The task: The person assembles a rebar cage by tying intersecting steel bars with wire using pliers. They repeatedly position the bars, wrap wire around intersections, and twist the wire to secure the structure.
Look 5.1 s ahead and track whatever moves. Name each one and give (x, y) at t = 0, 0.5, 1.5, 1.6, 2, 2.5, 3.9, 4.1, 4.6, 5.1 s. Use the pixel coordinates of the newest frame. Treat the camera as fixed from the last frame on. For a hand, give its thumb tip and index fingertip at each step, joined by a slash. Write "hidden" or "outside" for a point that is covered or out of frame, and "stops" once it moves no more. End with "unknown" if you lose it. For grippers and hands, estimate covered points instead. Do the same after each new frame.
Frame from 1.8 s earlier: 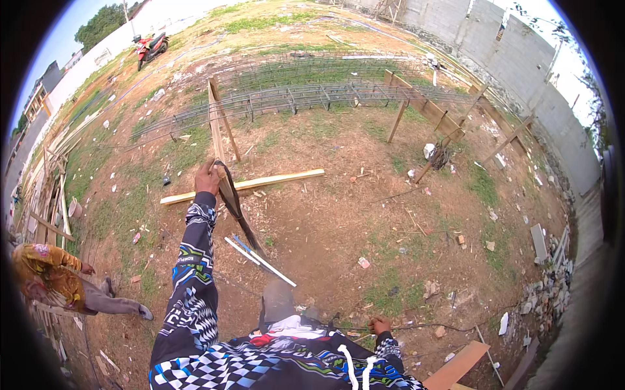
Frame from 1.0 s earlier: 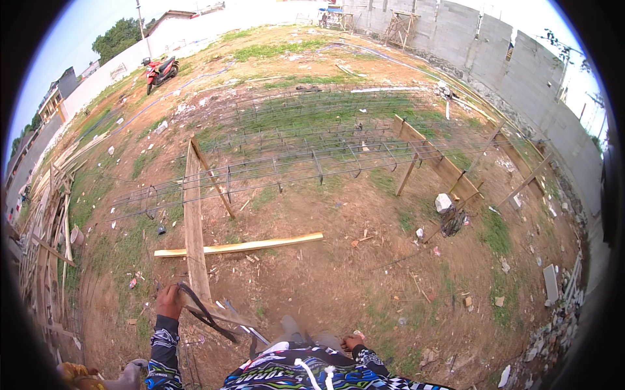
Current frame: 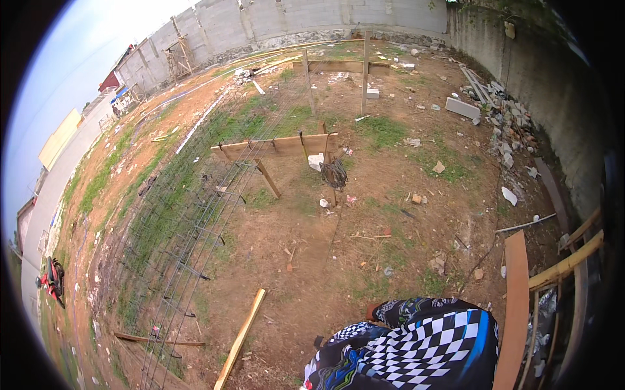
left hand: outside outside outside outside outside outside (298, 380)/(301, 386) (279, 388)/(273, 384) outside/(223, 388) outside
right hand: (368, 317)/(371, 317) (352, 319)/(355, 319) (342, 319)/(343, 318) (343, 319)/(344, 319) (333, 322)/(336, 318) (331, 322)/(334, 318) (191, 300)/(194, 310) (193, 346)/(211, 350) outside outside

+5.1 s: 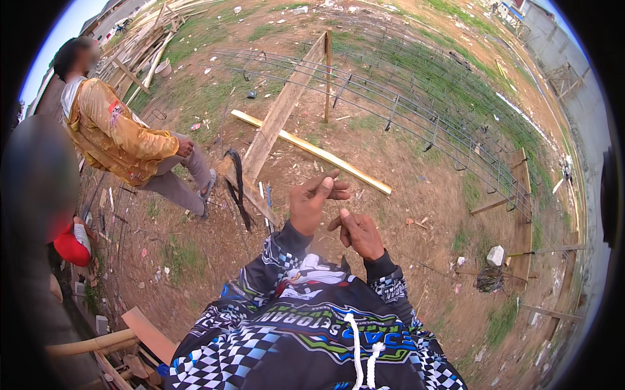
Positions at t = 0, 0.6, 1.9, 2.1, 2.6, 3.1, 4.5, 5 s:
short piece of tie wire: (330, 195) (217, 149) (153, 152) (155, 153) (166, 161) (210, 119) (320, 151) (405, 160)
left hand: (330, 180)/(337, 174) (210, 150)/(217, 139) (149, 159)/(151, 146) (149, 161)/(152, 147) (161, 166)/(165, 157) (203, 128)/(210, 121) (314, 145)/(320, 150) (404, 158)/(405, 160)
right hand: (343, 211)/(331, 230) (335, 249)/(342, 239) (317, 256)/(309, 258) (315, 257)/(303, 252) (313, 247)/(311, 244) (310, 222)/(311, 230) (331, 214)/(326, 224) (399, 270)/(394, 271)

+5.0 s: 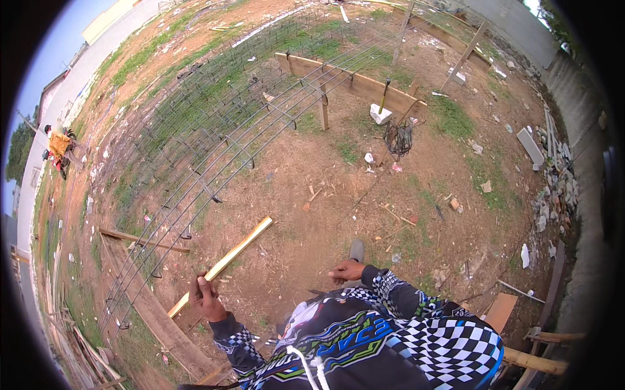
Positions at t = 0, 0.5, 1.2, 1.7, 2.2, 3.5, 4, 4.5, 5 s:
green-handled pliers: (384, 97) (384, 97) (385, 96) (371, 18) (329, 229) (160, 319) (166, 340) (162, 347) (162, 347)
short piece of tie wire: (201, 276) hidden hidden hidden hidden hidden hidden (141, 382) (137, 359)
left hand: (198, 279)/(202, 274) (299, 263)/(299, 264) (295, 249)/(299, 247) (413, 263)/(411, 267) (400, 345)/(401, 342) outside outside (135, 382)/(136, 380) (132, 360)/(136, 361)
right hand: (333, 275)/(335, 277) (380, 152)/(381, 154) (380, 89)/(387, 85) (379, 6)/(374, 2) (322, 242)/(323, 235) (168, 318)/(165, 308) (167, 336)/(155, 326) (150, 388)/(153, 385) (142, 363)/(143, 360)

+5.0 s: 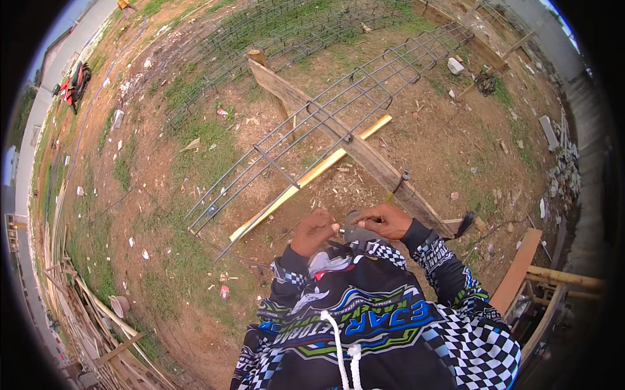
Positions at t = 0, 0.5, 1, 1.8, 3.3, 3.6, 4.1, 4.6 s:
short piece of tie wire: (344, 226) (348, 150) (340, 148) (347, 144) (356, 134) (352, 136) (354, 146) (355, 142)
left hand: (337, 228)/(336, 233) (341, 150)/(332, 148) (324, 147)/(321, 157) (348, 135)/(343, 148) (350, 137)/(343, 147) (348, 136)/(342, 147) (352, 142)/(346, 153) (356, 139)/(350, 149)
right hand: (361, 226)/(355, 224) (366, 160)/(366, 158) (355, 153)/(358, 152) (359, 161)/(359, 159) (371, 141)/(366, 128) (366, 143)/(356, 128) (366, 171)/(370, 172) (371, 139)/(376, 141)

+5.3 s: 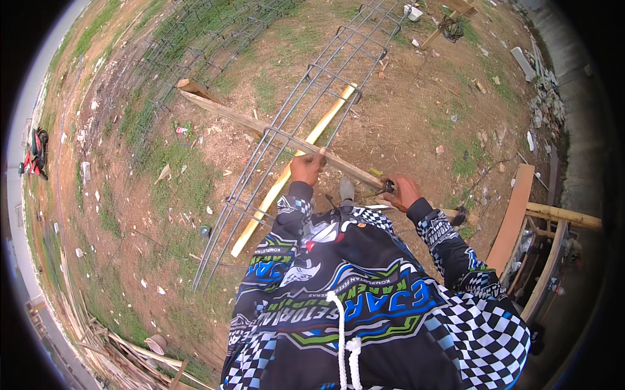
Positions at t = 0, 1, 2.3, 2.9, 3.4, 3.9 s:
green-handled pliers: (385, 185) (366, 152) (368, 157) (355, 140) (358, 143) (367, 153)
right hand: (384, 198)/(385, 173) (367, 158)/(363, 153) (370, 170)/(366, 158) (367, 144)/(358, 127) (375, 148)/(363, 125) (368, 151)/(378, 149)

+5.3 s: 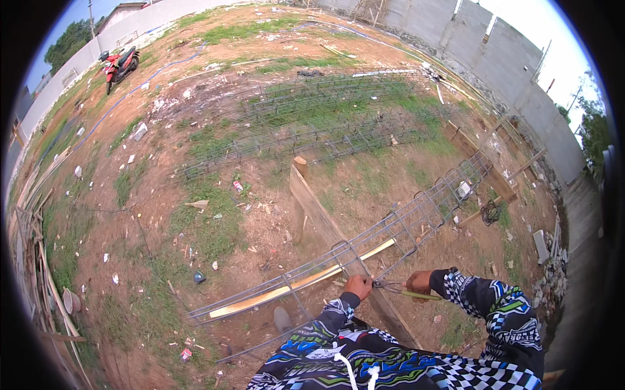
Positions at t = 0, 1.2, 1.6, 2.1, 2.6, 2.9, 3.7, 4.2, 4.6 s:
green-handled pliers: (402, 291) (396, 286) (389, 293) (399, 305) (423, 274) (357, 260) (378, 298) (434, 330) (408, 331)
left hand: (373, 278)/(366, 285) (370, 276)/(363, 281) (368, 275)/(360, 280) (384, 281)/(384, 278) (271, 278)/(276, 279) (275, 286)/(274, 284) (348, 237)/(344, 231) (339, 237)/(335, 231) (336, 235)/(345, 233)
right hand: (406, 297)/(412, 294) (403, 295)/(404, 276) (391, 303)/(397, 304) (397, 316)/(392, 302) (416, 279)/(409, 270) (360, 268)/(359, 258) (378, 306)/(380, 302) (429, 322)/(438, 318) (403, 324)/(415, 319)

